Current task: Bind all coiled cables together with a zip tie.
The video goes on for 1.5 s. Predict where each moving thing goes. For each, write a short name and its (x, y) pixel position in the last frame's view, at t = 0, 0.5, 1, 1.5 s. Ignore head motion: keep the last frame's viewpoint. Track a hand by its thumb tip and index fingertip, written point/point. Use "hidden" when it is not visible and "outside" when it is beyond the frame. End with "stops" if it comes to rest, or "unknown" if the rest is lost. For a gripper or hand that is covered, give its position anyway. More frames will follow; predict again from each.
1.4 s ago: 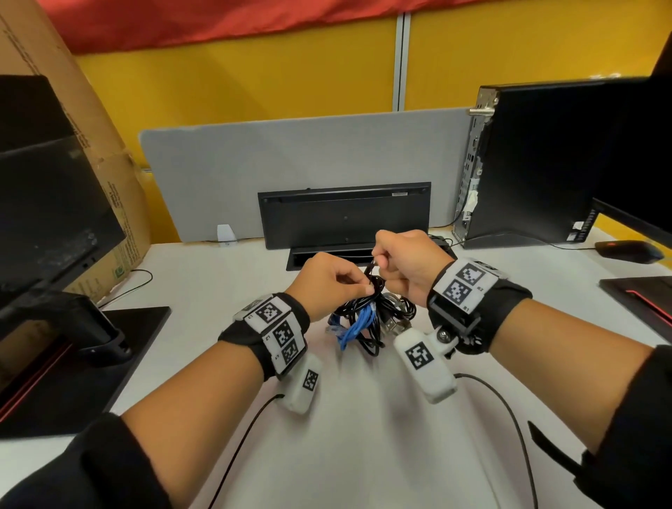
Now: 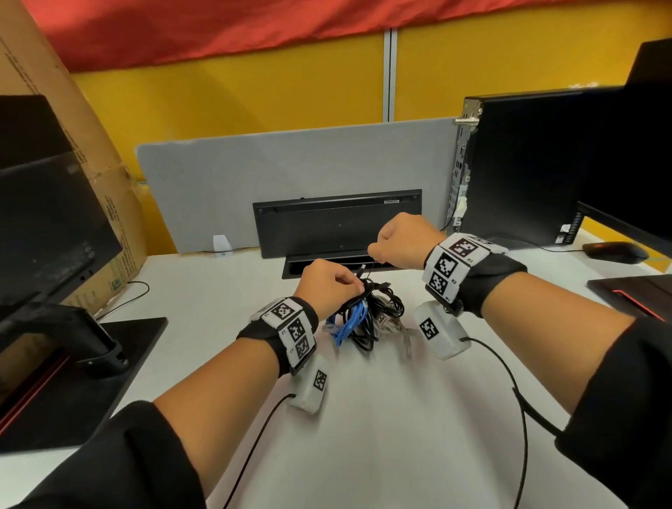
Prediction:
thin black zip tie: (365, 273) (370, 277) (371, 286) (368, 294)
left hand: (361, 285)/(363, 286) (362, 288)/(362, 289) (361, 309)/(360, 306) (357, 320)/(354, 311)
right hand: (374, 247)/(386, 261) (379, 251)/(388, 268) (372, 266)/(380, 282) (367, 272)/(380, 286)

